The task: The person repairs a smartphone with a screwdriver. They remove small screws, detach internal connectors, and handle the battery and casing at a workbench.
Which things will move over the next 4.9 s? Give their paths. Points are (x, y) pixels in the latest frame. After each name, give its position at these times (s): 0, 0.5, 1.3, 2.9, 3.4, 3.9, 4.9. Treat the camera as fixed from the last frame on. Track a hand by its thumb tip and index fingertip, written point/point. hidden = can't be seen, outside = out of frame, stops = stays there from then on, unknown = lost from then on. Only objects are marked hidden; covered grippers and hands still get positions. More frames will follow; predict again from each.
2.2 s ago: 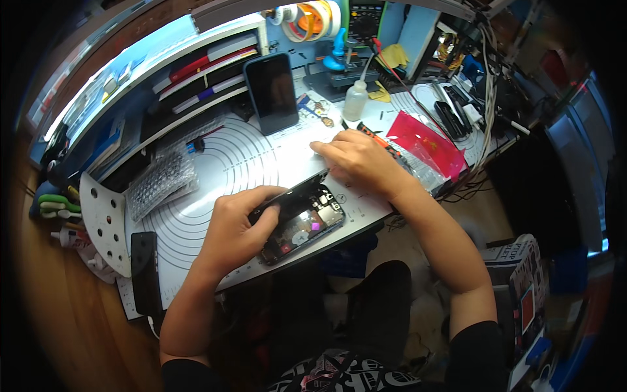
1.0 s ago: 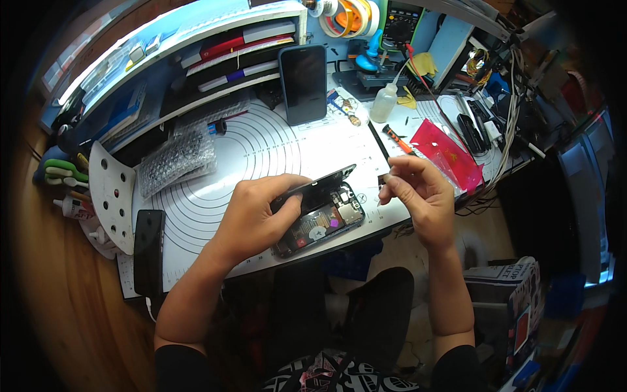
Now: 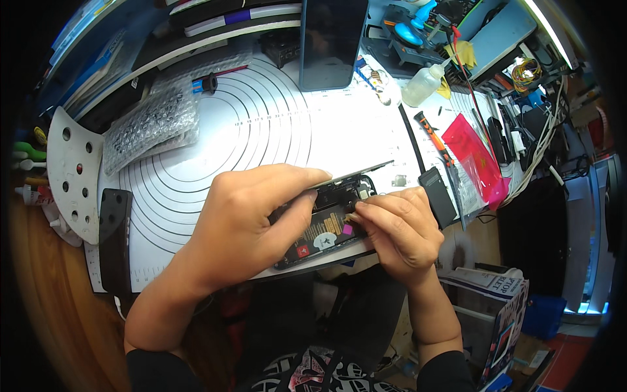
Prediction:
small metal bracket: (352, 209) (350, 201) (353, 195) (353, 189) stops
right hand: (359, 216)/(364, 204) (357, 210)/(363, 197) (362, 205)/(367, 191) (364, 199)/(367, 188) (364, 199)/(367, 188) (362, 197)/(366, 186) (366, 191)/(368, 181)

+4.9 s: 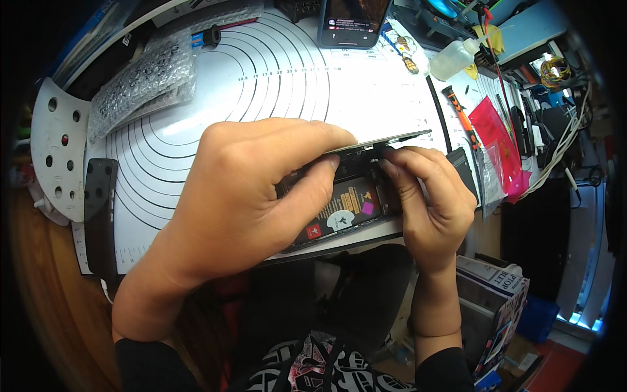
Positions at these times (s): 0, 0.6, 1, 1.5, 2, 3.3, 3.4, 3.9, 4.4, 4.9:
opened black smartphone: (345, 194) (345, 194) (344, 194) (345, 193) (345, 194) (361, 190) (359, 190) (356, 194) (359, 191) (355, 197)
left hand: (316, 163)/(342, 142) (315, 161)/(340, 141) (315, 161)/(340, 142) (315, 162)/(339, 143) (315, 162)/(340, 143) (313, 195)/(370, 150) (320, 218)/(373, 145) (332, 226)/(380, 135) (309, 182)/(356, 171) (314, 203)/(346, 178)
right hand: (389, 166)/(394, 154) (387, 172)/(393, 161) (387, 173)/(392, 161) (387, 174)/(391, 163) (388, 170)/(393, 162) (380, 211)/(382, 188) (369, 227)/(385, 197) (366, 237)/(386, 205) (366, 233)/(382, 193) (365, 231)/(380, 196)

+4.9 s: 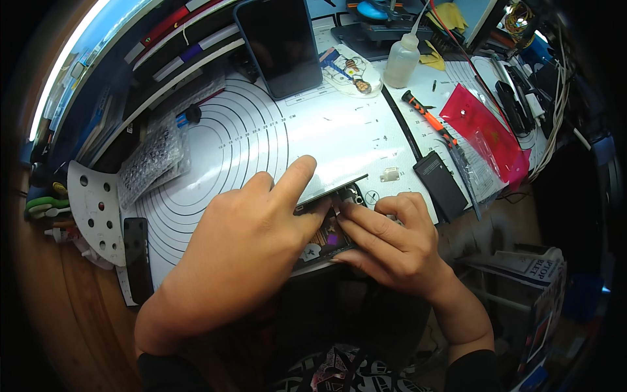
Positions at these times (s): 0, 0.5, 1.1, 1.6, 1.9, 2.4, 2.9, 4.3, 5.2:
opened black smartphone: (325, 225) (332, 223) (331, 225) (328, 227) (331, 223) (331, 225) (333, 225) (339, 223) (315, 210)
orange and black screwdriver: (430, 119) (430, 119) (430, 119) (430, 119) (427, 118) (465, 95) (497, 96) (451, 215) (446, 194)
flat black phone battery: (440, 185) (440, 185) (440, 185) (440, 185) (440, 185) (440, 185) (440, 185) (438, 180) (426, 163)
left hand: (286, 237)/(313, 211) (292, 236)/(315, 215) (294, 235)/(307, 218) (284, 241)/(314, 213) (297, 224)/(303, 214) (282, 236)/(314, 211) (285, 238)/(314, 212) (289, 243)/(302, 227) (299, 220)/(311, 206)
right hand: (347, 253)/(350, 221) (349, 256)/(356, 198) (347, 258)/(343, 213) (442, 188)/(453, 162) (437, 130)/(444, 126) (456, 105)/(458, 99) (489, 102)/(485, 84) (441, 210)/(435, 178) (437, 190)/(439, 159)

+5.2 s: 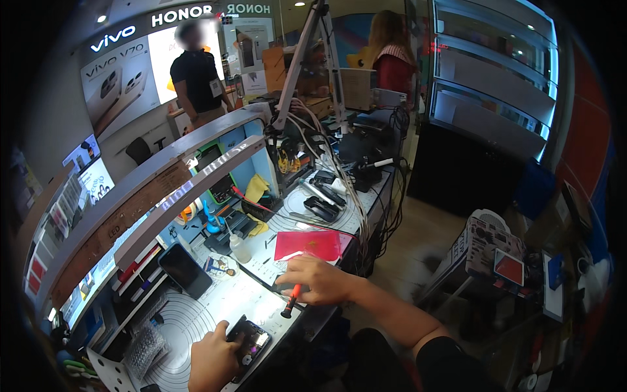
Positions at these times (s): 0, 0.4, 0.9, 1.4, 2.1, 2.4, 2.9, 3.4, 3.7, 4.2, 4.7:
opened black smartphone: (248, 343) (246, 341) (250, 341) (263, 336) (260, 337) stops
orange and black screwdriver: (294, 296) (307, 290) (318, 286) (367, 224) (278, 294) (280, 296) (293, 260) (280, 304) (291, 302) (281, 277) (274, 275)
left hand: (243, 351)/(245, 342) (243, 344)/(245, 339) (244, 343)/(245, 344) (247, 346)/(248, 344) (245, 355)/(244, 354) (245, 359)/(242, 356) stops
right hand: (294, 297)/(282, 283) (308, 290)/(295, 277) (309, 287)/(302, 275) (333, 226)/(315, 228) (279, 285)/(255, 290) (279, 287)/(258, 290) (274, 271)/(271, 272) (282, 293)/(259, 290) (289, 294)/(272, 292) (266, 285)/(263, 269) (268, 285)/(285, 235)

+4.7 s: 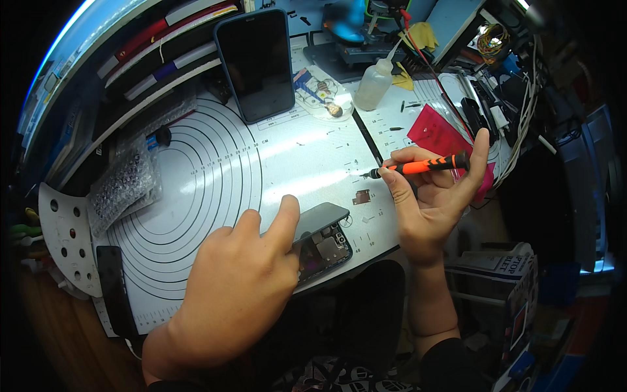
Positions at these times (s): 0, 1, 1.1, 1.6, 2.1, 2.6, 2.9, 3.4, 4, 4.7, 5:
opened black smartphone: (317, 244) (292, 236) (298, 235) (317, 238) (312, 236) (307, 225) (308, 231) (305, 232) (304, 233) (311, 230) (312, 231)
orange and black screwdriver: (419, 167) (411, 175) (414, 182) (397, 222) (373, 226) (358, 215) (362, 219) (371, 233) stops
left hand: (278, 265)/(271, 258) (276, 239)/(273, 235) (278, 238)/(277, 232) (296, 250)/(283, 238) (299, 256)/(284, 239) (295, 248)/(277, 237) (294, 248)/(277, 238) (296, 255)/(283, 234) (297, 259)/(283, 237) (301, 254)/(277, 244) (301, 255)/(283, 237)
right hand: (391, 171)/(474, 127) (379, 179)/(456, 146) (383, 185)/(457, 152) (377, 226)/(453, 186) (343, 236)/(422, 185) (327, 232)/(395, 178) (330, 233)/(399, 179) (341, 243)/(421, 195) (332, 248)/(415, 200) (339, 243)/(413, 198) (339, 244)/(413, 199)

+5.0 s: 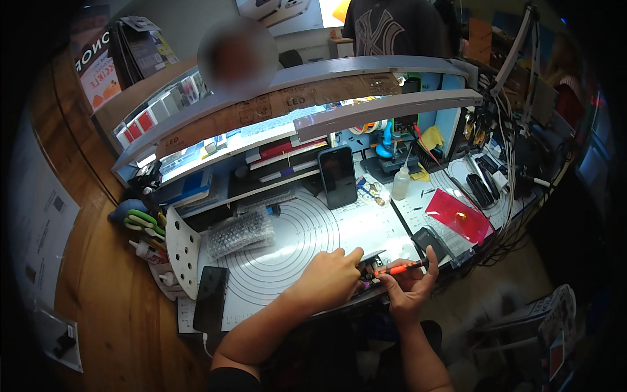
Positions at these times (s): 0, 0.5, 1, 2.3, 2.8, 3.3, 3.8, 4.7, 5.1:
orange and black screwdriver: (399, 269) (400, 268) (407, 251) (406, 255) (387, 258) (385, 256) (384, 255) (380, 252) (382, 247)
right hand: (382, 277)/(426, 246) (384, 275)/(430, 242) (391, 259)/(436, 224) (389, 263)/(429, 231) (377, 265)/(390, 239) (375, 264)/(386, 236) (374, 264)/(382, 236) (379, 260)/(375, 235) (380, 259)/(377, 231)

